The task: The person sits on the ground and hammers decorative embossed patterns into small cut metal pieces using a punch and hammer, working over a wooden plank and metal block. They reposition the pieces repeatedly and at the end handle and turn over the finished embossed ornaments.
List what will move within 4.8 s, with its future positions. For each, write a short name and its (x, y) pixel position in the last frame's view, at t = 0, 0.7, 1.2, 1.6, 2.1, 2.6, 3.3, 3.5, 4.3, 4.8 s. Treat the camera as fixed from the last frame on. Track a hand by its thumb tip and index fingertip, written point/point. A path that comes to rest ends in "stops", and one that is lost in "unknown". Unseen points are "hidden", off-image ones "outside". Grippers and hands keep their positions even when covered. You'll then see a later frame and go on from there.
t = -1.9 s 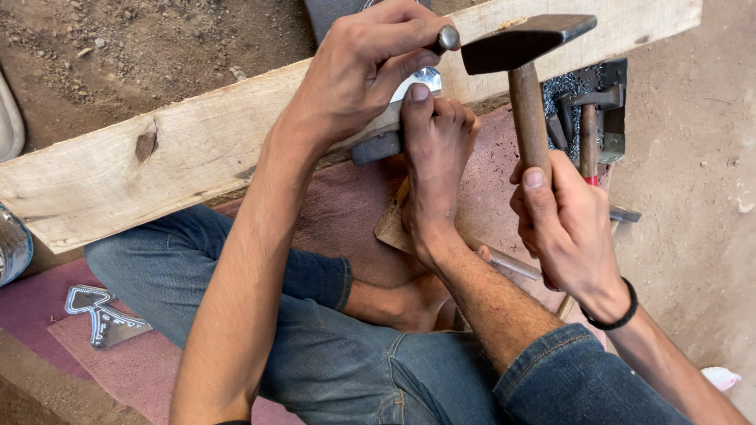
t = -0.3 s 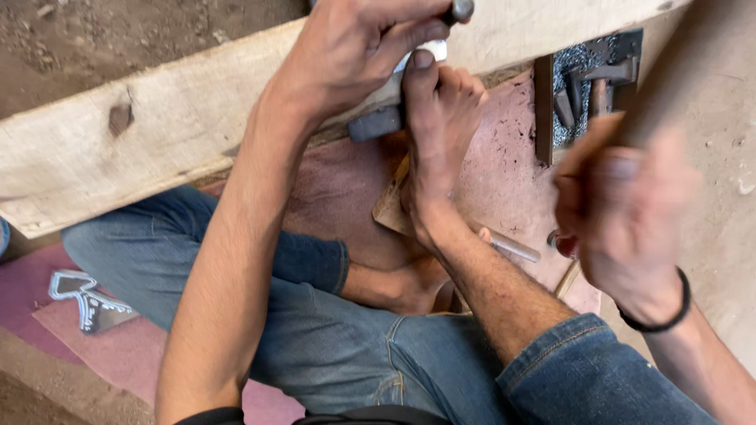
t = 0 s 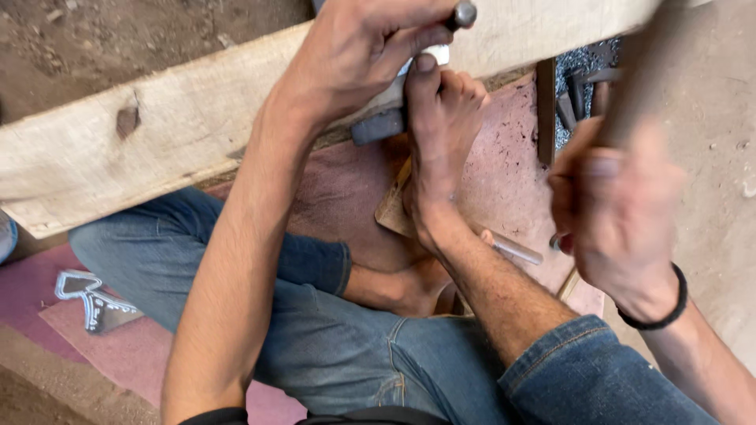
large hammer with red-ended wooden handle: (638, 83) (576, 95) (753, 248) (752, 216) (745, 235) (579, 90) outside (502, 92) (542, 96) (531, 108)
steel punch: hidden (454, 33) (462, 25) (464, 26) (463, 28) outside (396, 28) (393, 34) (399, 36) outside
spade-shaped embossed metal ornament: (433, 54) (433, 54) (433, 54) (433, 54) (433, 54) (433, 54) (433, 54) (433, 54) (433, 54) (396, 3)
right hand: (600, 151)/(569, 166) (581, 168)/(554, 182) (693, 208)/(622, 196) (694, 181)/(615, 200) (713, 214)/(610, 222) (577, 167)/(543, 186) (642, 198)/(561, 193) (556, 167)/(529, 189) (563, 179)/(525, 193) (531, 157)/(507, 180)

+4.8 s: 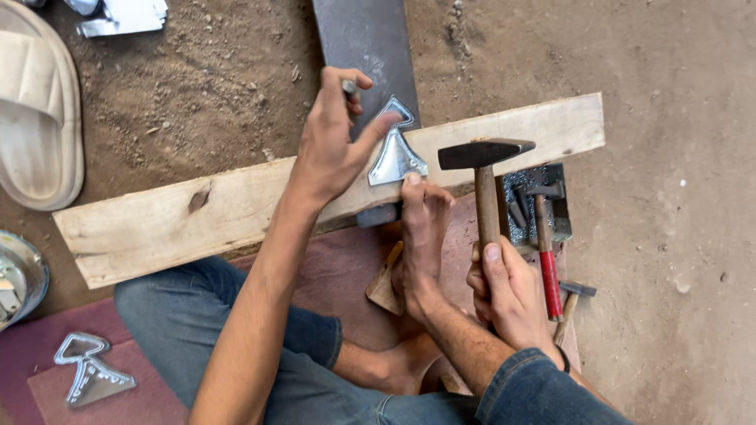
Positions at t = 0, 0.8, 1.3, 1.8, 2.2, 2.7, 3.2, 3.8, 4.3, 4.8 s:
large hammer with red-ended wooden handle: (487, 213) (486, 218) (476, 217) (627, 206) (532, 200) (494, 191) (472, 191) (471, 199) (485, 208) (476, 215)
steel punch: (350, 91) (394, 132) (397, 153) (402, 151) (402, 151) (404, 152) (401, 153) (402, 154) (389, 136) (409, 136)
left hand: (386, 116)/(358, 91) (393, 147)/(408, 121) (388, 161)/(404, 146) (390, 157)/(405, 141) (391, 158)/(405, 140) (391, 156)/(404, 140) (394, 159)/(404, 144) (390, 160)/(404, 142) (392, 149)/(402, 132) (404, 149)/(417, 128)
right hand: (490, 246)/(476, 265) (486, 250)/(474, 267) (481, 251)/(473, 270) (564, 255)/(523, 246) (512, 246)/(502, 255) (495, 238)/(497, 250) (486, 239)/(496, 256) (481, 238)/(488, 252) (490, 244)/(483, 263) (486, 250)/(479, 266)

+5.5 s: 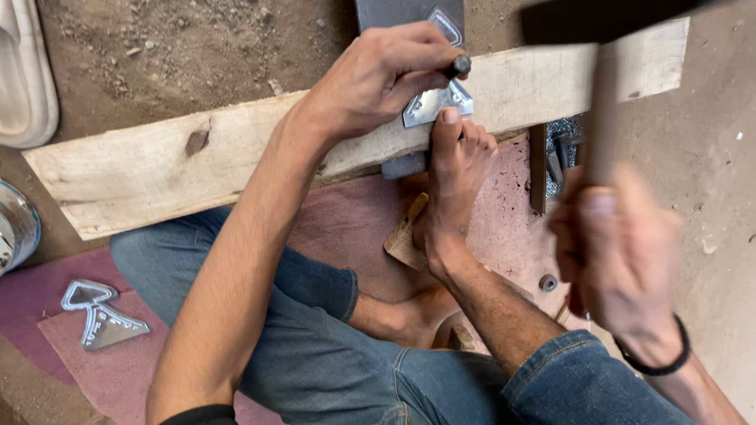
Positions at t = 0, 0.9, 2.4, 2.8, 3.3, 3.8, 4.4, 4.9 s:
large hammer with red-ended wooden handle: (602, 112) (537, 131) (509, 156) (506, 153) (512, 152) (540, 141) (648, 125) (551, 131)
steel punch: (454, 68) (453, 73) (369, 8) (480, 34) (461, 68) (464, 63) (470, 66) (471, 67)
left hand: (446, 82)/(464, 60) (448, 88)/(467, 65) (416, 39)/(389, 20) (470, 50)/(491, 28) (449, 82)/(469, 63) (452, 75)/(470, 52) (457, 77)/(469, 59) (454, 82)/(466, 62)
right hand: (596, 200)/(559, 214) (556, 191)/(540, 210) (506, 182)/(502, 198) (505, 184)/(501, 200) (510, 185)/(511, 203) (549, 193)/(535, 213) (617, 188)/(575, 196) (581, 185)/(557, 206)

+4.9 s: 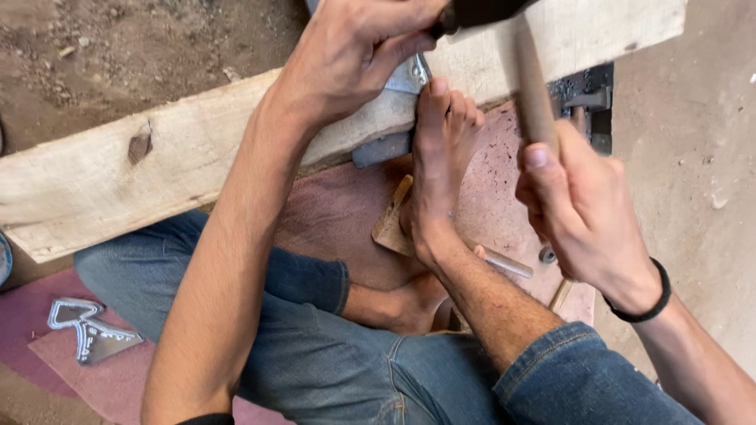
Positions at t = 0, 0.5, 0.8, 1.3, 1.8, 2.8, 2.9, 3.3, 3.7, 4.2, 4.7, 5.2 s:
large hammer with red-ended wooden handle: (533, 92) (644, 90) (630, 82) (542, 97) (509, 137) (506, 138) (505, 138) (689, 174) (660, 104) (537, 88) (545, 110) (663, 162)
steel punch: (439, 26) (439, 31) (439, 33) (434, 14) outside (410, 42) (412, 39) (419, 37) (424, 37) (427, 39) (422, 28) (396, 31)
spade-shaped embossed metal ornament: (410, 71) (410, 71) (410, 71) (410, 71) (400, 44) (395, 79) stops
right hand: (568, 152)/(545, 177) (595, 150)/(558, 162) (594, 157)/(556, 173) (544, 167)/(524, 196) (519, 183)/(489, 207) (518, 185)/(493, 208) (519, 184)/(497, 205) (627, 198)/(580, 178) (602, 168)/(562, 170) (540, 171)/(525, 187) (553, 176)/(522, 191) (640, 207)/(583, 194)

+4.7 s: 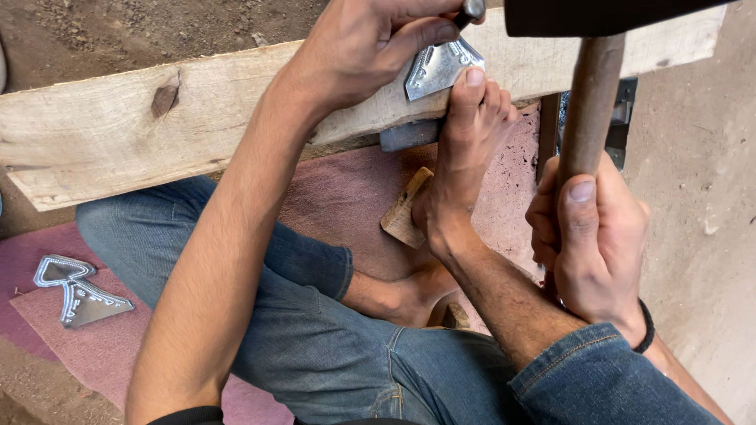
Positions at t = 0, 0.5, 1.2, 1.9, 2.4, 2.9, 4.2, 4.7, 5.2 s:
large hammer with red-ended wooden handle: (589, 109) (711, 171) (653, 116) (627, 106) (594, 112) (704, 139) (597, 92) (605, 98) (575, 121)
steel punch: (464, 15) (444, 12) (462, 23) (466, 25) (466, 17) (470, 21) (475, 25) outside (478, 7)
left hand: (444, 31)/(452, 20) (432, 4)/(441, 1) (442, 36)/(458, 23) (446, 38)/(457, 20) (446, 34)/(460, 16) (449, 33)/(462, 14) (447, 39)/(454, 30) (473, 20)/outside (463, 25)/(471, 9)
right hand: (594, 175)/(551, 190) (692, 209)/(617, 197) (636, 199)/(577, 196) (612, 186)/(565, 195) (598, 181)/(557, 189) (578, 186)/(561, 204) (596, 163)/(565, 187) (619, 164)/(566, 183) (604, 174)/(561, 195)

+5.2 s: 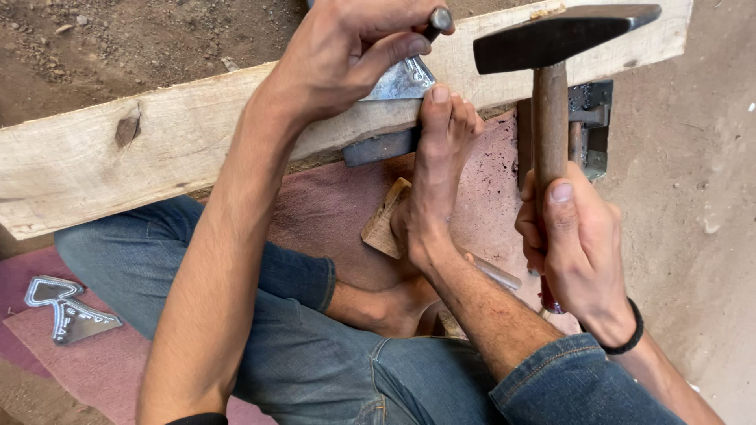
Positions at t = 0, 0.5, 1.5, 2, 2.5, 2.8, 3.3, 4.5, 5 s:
large hammer with red-ended wooden handle: (550, 128) (599, 100) (569, 98) (540, 190) (517, 206) (521, 217) (521, 217) (511, 211) (496, 147)
steel punch: (433, 25) (438, 33) (382, 28) (347, 25) (325, 216) (322, 235) (322, 235) (323, 129) (402, 15)
spade-shaped embossed metal ornament: (404, 73) (404, 73) (404, 73) (404, 73) (404, 73) (384, 46) (370, 42) (391, 56) (391, 56)
right hand: (565, 184)/(530, 204) (575, 177)/(549, 194) (578, 171)/(552, 184) (443, 129)/(461, 120) (403, 92)/(412, 71) (398, 89)/(405, 63) (399, 98)/(407, 72) (403, 109)/(406, 97) (487, 201)/(480, 199)

